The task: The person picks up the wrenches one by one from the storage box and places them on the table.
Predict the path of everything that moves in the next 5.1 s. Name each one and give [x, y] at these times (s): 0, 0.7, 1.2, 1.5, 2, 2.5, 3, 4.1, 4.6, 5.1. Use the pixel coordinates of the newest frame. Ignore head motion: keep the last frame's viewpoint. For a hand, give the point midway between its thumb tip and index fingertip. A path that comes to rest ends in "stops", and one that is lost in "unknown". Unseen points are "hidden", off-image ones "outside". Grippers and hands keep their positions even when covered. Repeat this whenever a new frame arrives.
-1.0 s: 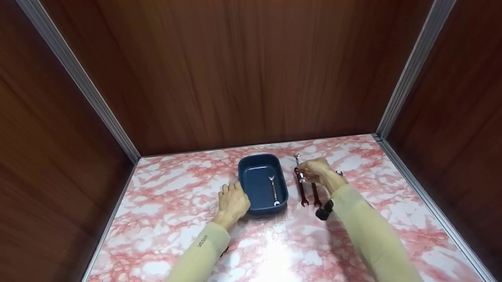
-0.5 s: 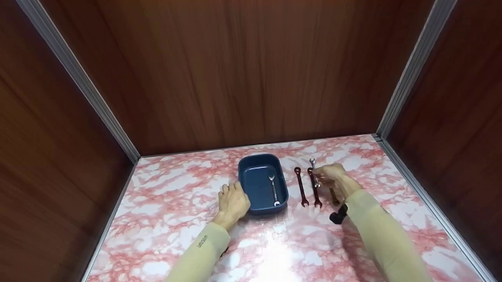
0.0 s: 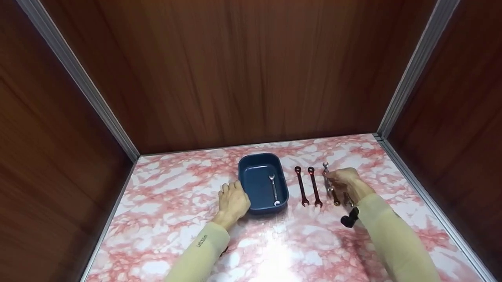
small silver open-end wrench: [328, 177] [346, 183] [359, 187] stops
right hand: [329, 173] [346, 180] [360, 184] [361, 187] unknown

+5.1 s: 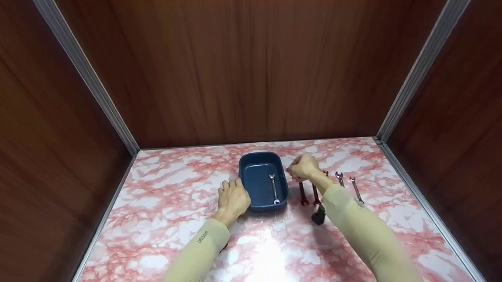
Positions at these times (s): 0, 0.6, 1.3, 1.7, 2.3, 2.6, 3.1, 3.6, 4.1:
small silver open-end wrench: [274, 189] [274, 189] hidden hidden [267, 185] [267, 185] [262, 188] [264, 184] [267, 173]
right hand: [292, 168] [277, 175] [275, 181] [274, 179] [271, 183] [270, 185] [268, 183] [269, 179] [272, 173]

